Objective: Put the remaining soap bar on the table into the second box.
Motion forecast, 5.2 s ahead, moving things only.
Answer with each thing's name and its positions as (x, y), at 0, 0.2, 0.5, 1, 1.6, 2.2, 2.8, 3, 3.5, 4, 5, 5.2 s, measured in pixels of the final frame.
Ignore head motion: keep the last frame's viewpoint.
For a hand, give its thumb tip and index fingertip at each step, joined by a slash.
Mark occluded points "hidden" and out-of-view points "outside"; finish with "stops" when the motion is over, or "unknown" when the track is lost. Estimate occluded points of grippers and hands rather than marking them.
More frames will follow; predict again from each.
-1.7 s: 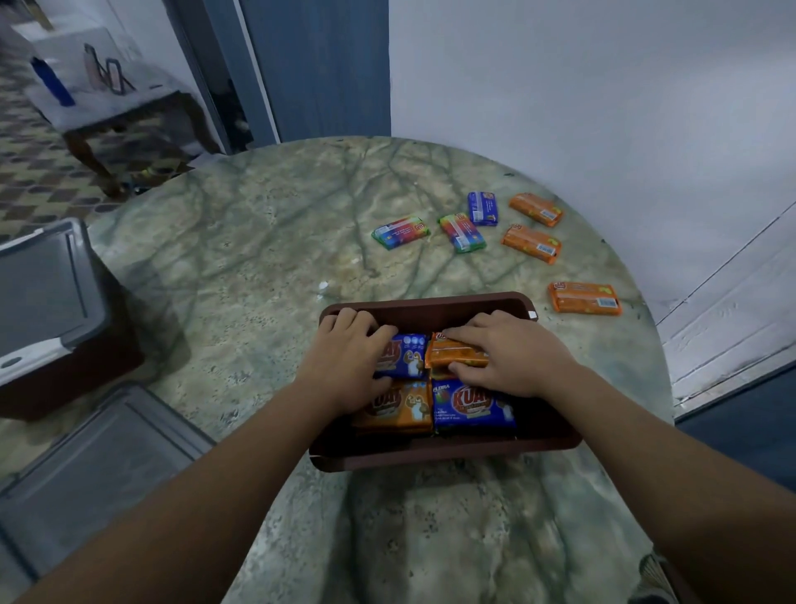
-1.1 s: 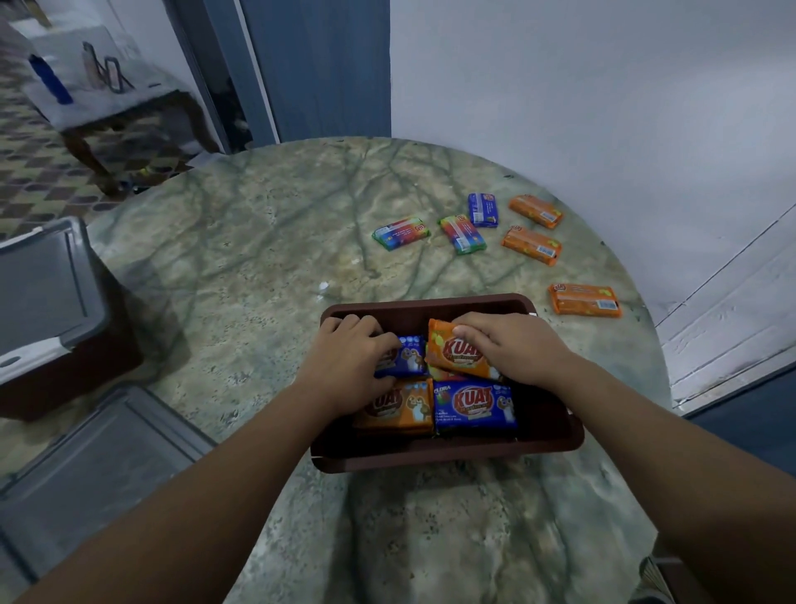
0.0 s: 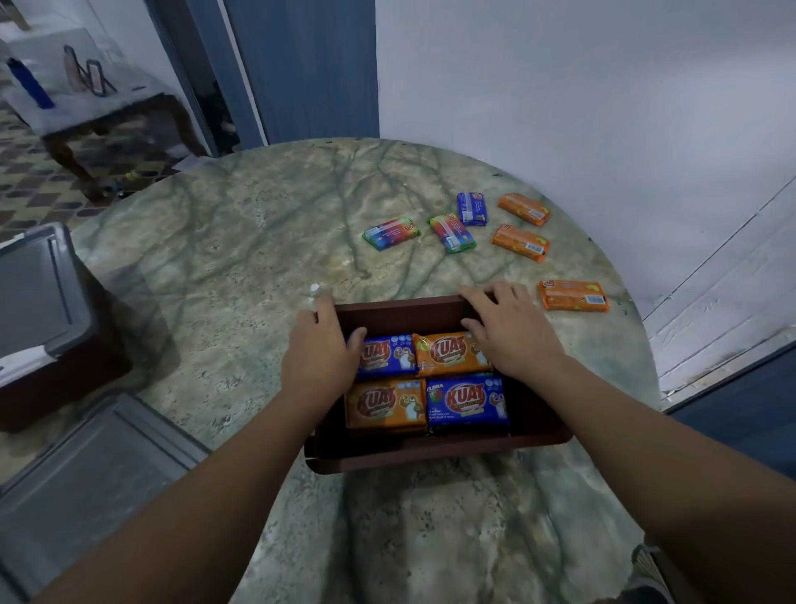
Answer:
brown plastic box: (433, 386) (431, 386) (483, 380) (534, 369) (542, 366) stops
blue soap bar: (383, 356) (385, 355) (440, 346) (490, 333) (500, 327) stops
orange soap bar: (451, 352) (456, 355) (512, 358) (565, 354) (573, 343) (569, 332) stops
rainbow soap bar: (453, 232) (453, 232) (453, 232) (453, 232) (453, 232) (453, 232) (452, 232) (453, 241) (457, 264) (477, 218) (501, 348) (513, 334)
orange soap bar: (573, 295) (573, 295) (573, 295) (573, 295) (573, 295) (573, 295) (557, 278) (551, 277) (548, 268) (567, 227) (589, 358) (589, 359)
left hand: (363, 327)/(327, 302) (353, 319)/(333, 300) (404, 311)/(401, 290) (454, 307)/(459, 273) (492, 292)/(485, 275) (488, 239)/(474, 246) (474, 258)/(473, 244) (480, 256)/(474, 249) (468, 287)/(447, 257) (494, 233)/(473, 208) (516, 359)/(503, 338) (525, 337)/(523, 309)
right hand: (464, 319)/(465, 289) (473, 311)/(472, 295) (539, 319)/(540, 303) (594, 321)/(597, 303) (583, 271)/(586, 306) (577, 301)/(562, 273) (548, 302)/(541, 270) (543, 304)/(543, 272) (533, 293)/(537, 267) (538, 252)/(552, 217) (559, 390)/(559, 329) (559, 385)/(559, 326)

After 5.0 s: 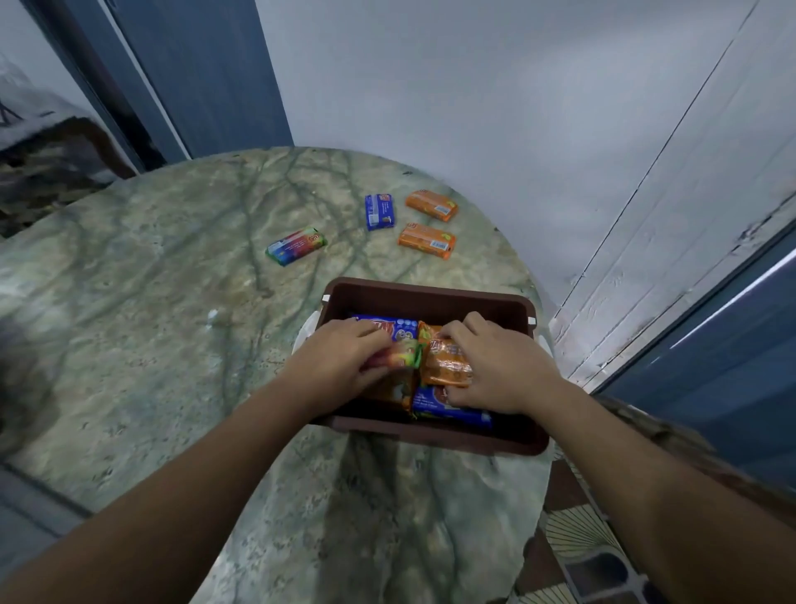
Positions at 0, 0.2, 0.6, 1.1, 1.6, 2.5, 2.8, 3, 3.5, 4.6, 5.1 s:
rainbow soap bar: (392, 356) (401, 340) (384, 371) (383, 374) (383, 375) (384, 376) (383, 376) (383, 375) (388, 377) (374, 365) (380, 381)
orange soap bar: (450, 361) (450, 363) (447, 362) (444, 361) (451, 376) (447, 379) stops
left hand: (393, 369)/(384, 347) (395, 346)/(399, 315) (391, 347)/(386, 351) (398, 391)/(390, 356) (399, 391)/(392, 354) (396, 397)/(397, 348) (398, 398)/(397, 351) (397, 400)/(398, 352) (392, 395)/(401, 345) (359, 342)/(351, 311) (373, 400)/(387, 344)
right hand: (440, 394)/(440, 331) (438, 389)/(440, 328) (438, 390)/(440, 330) (433, 380)/(428, 333) (444, 347)/(432, 336) (441, 415)/(432, 341) (438, 415)/(422, 347) (440, 416)/(421, 344) (441, 416)/(424, 345) (439, 414)/(423, 340) (441, 415)/(431, 351)

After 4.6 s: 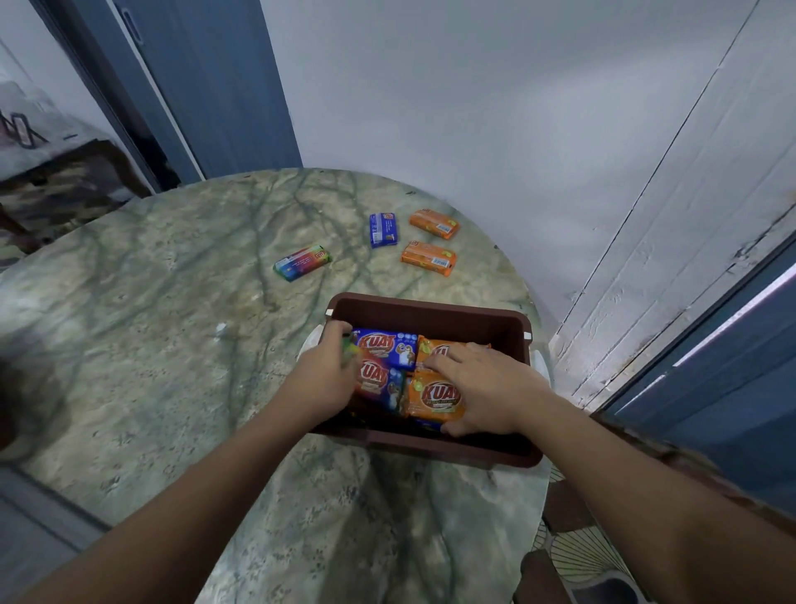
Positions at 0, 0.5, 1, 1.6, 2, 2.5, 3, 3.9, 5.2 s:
brown plastic box: (428, 381) (428, 381) (428, 381) (423, 384) (423, 375) (401, 334) stops
blue soap bar: (384, 347) (384, 347) (384, 347) (389, 350) (380, 344) (355, 321) (351, 320) (357, 328) (357, 328)
orange soap bar: (443, 350) (443, 350) (443, 350) (448, 358) (443, 345) (412, 306) (413, 304) (408, 313) (408, 313)
rainbow soap bar: (374, 377) (380, 393) (380, 389) (374, 388) (374, 386) (358, 358) stops
orange soap bar: (443, 397) (443, 397) (444, 398) (448, 401) (449, 390) (426, 343) stops
rainbow soap bar: (302, 262) (302, 262) (302, 262) (302, 262) (302, 262) (302, 262) (302, 262) (323, 273) (356, 300)
orange soap bar: (428, 258) (428, 258) (428, 258) (428, 258) (428, 258) (428, 258) (428, 258) (412, 266) (408, 287)
left hand: (360, 355)/(352, 325) (372, 412)/(387, 358) (378, 407)/(396, 364) (397, 326)/(387, 295) (382, 305)/(370, 298) (349, 282)/(335, 279) (374, 251)/(339, 289) (331, 287)/(307, 266) (352, 288)/(349, 282)
right hand: (437, 427)/(422, 353) (439, 428)/(429, 365) (438, 428)/(428, 366) (464, 333)/(469, 300) (456, 303)/(455, 291) (413, 270)/(411, 260) (388, 244)/(411, 269) (417, 280)/(425, 260) (412, 290)/(394, 275)

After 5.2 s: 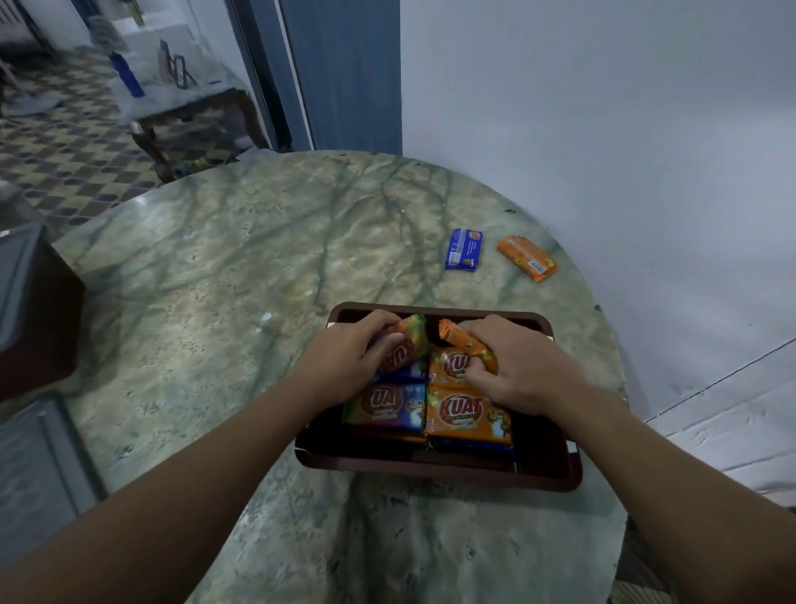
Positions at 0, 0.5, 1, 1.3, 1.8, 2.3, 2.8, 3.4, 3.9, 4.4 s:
brown plastic box: (440, 396) (440, 396) (440, 396) (440, 396) (440, 396) (439, 395) (488, 357) (503, 342) stops
rainbow soap bar: (386, 405) (386, 405) (386, 405) (386, 405) (386, 405) (385, 405) (431, 371) (450, 363) stops
orange soap bar: (468, 415) (468, 415) (468, 415) (468, 415) (468, 415) (468, 414) (509, 374) (521, 364) stops
rainbow soap bar: (400, 345) (403, 345) (393, 335) (394, 346) (396, 357) (396, 357) (438, 325) (452, 310) stops
orange soap bar: (468, 344) (471, 359) (466, 360) (464, 360) (461, 360) (466, 360) (503, 325) (518, 309) stops
blue soap bar: (464, 249) (464, 249) (464, 249) (464, 249) (464, 249) (464, 249) (464, 249) (476, 240) (465, 249) (451, 223)
orange soap bar: (527, 258) (527, 258) (527, 258) (527, 258) (527, 258) (527, 258) (527, 258) (520, 248) (510, 255) (500, 227)
left hand: (398, 333)/(399, 321) (403, 341)/(401, 327) (386, 331)/(368, 284) (393, 369)/(396, 313) (402, 366)/(388, 336) (400, 316)/(396, 302) (437, 285)/(431, 278) (487, 243)/(471, 240) (472, 262)/(450, 240) (472, 237)/(438, 206)
right hand: (467, 359)/(453, 326) (474, 338)/(457, 321) (459, 350)/(452, 326) (451, 382)/(445, 333) (450, 379)/(441, 345) (479, 321)/(477, 310) (510, 289)/(508, 281) (512, 237)/(522, 247) (520, 268)/(530, 238) (498, 236)/(522, 213)

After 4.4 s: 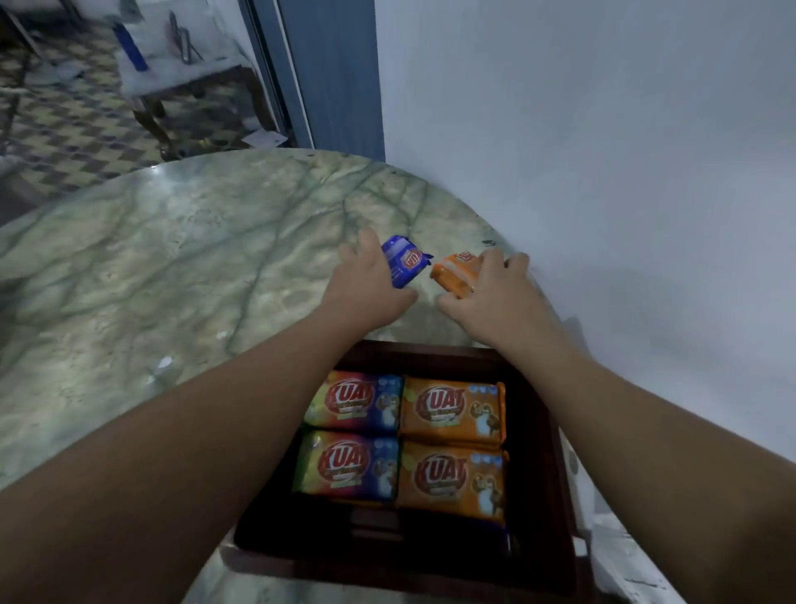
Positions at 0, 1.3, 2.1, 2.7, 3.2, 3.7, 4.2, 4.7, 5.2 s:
brown plastic box: (413, 473) (413, 473) (413, 473) (413, 473) (413, 473) (413, 473) (412, 445) (408, 449) (318, 544)
rainbow soap bar: (356, 401) (356, 401) (356, 401) (356, 401) (356, 401) (356, 401) (355, 398) (354, 399) (267, 474)
orange soap bar: (451, 410) (451, 410) (451, 410) (451, 410) (451, 410) (451, 410) (452, 412) (450, 415) (365, 512)
blue soap bar: (402, 260) (361, 454) (342, 464) (361, 459) (357, 458) (356, 458) (354, 451) (348, 454) (260, 534)
orange soap bar: (459, 274) (443, 469) (457, 454) (447, 477) (444, 480) (439, 488) (454, 477) (451, 482) (354, 595)
left hand: (413, 291)/(374, 245) (359, 459)/(368, 403) (329, 449)/(333, 402) (349, 457)/(336, 415) (350, 497)/(360, 433) (359, 508)/(359, 432) (322, 382)/(290, 366) (298, 368)/(287, 372) (209, 434)/(208, 437)
right hand: (443, 294)/(483, 262) (430, 515)/(449, 412) (465, 443)/(460, 421) (425, 491)/(445, 406) (429, 510)/(427, 433) (417, 502)/(436, 433) (510, 413)/(543, 396) (528, 419)/(533, 393) (453, 533)/(455, 503)

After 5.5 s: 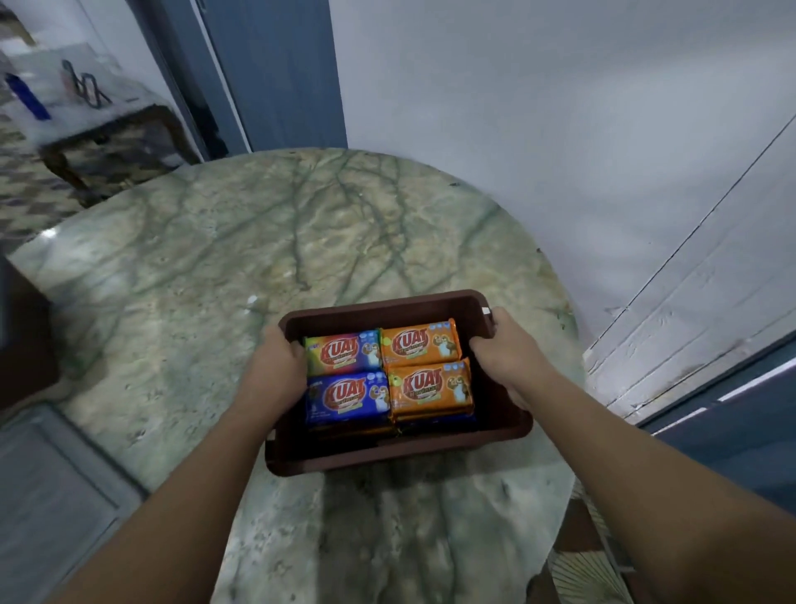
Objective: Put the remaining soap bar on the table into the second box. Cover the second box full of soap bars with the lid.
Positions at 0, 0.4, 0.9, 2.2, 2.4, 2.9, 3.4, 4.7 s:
brown plastic box: (392, 382) (353, 446) (302, 502) (294, 526) stops
gray plastic lid: (52, 498) (52, 498) (52, 498) (52, 498) (85, 504) (112, 495) (148, 445) (321, 474)
rainbow soap bar: (343, 352) (295, 416) (252, 453) (209, 475) (209, 475) (209, 475) (209, 475) hidden
orange soap bar: (420, 342) (380, 405) (332, 466) (317, 477) (317, 477) (317, 477) (317, 477) hidden
blue soap bar: (348, 397) (303, 468) (249, 514) (180, 550) (180, 550) (180, 550) (180, 550) hidden
orange soap bar: (430, 389) (396, 451) (343, 522) (305, 553) (305, 553) (305, 553) (305, 553) hidden
left hand: (295, 339)/(288, 341) (236, 411)/(224, 416) (191, 440)/(176, 443) outside outside outside outside (178, 479)/(135, 458)
right hand: (477, 339)/(473, 328) (444, 383)/(437, 371) (412, 452)/(409, 436) outside (3, 555)/(66, 511) (57, 536)/(96, 506) (52, 447)/(135, 398) (337, 484)/(413, 467)

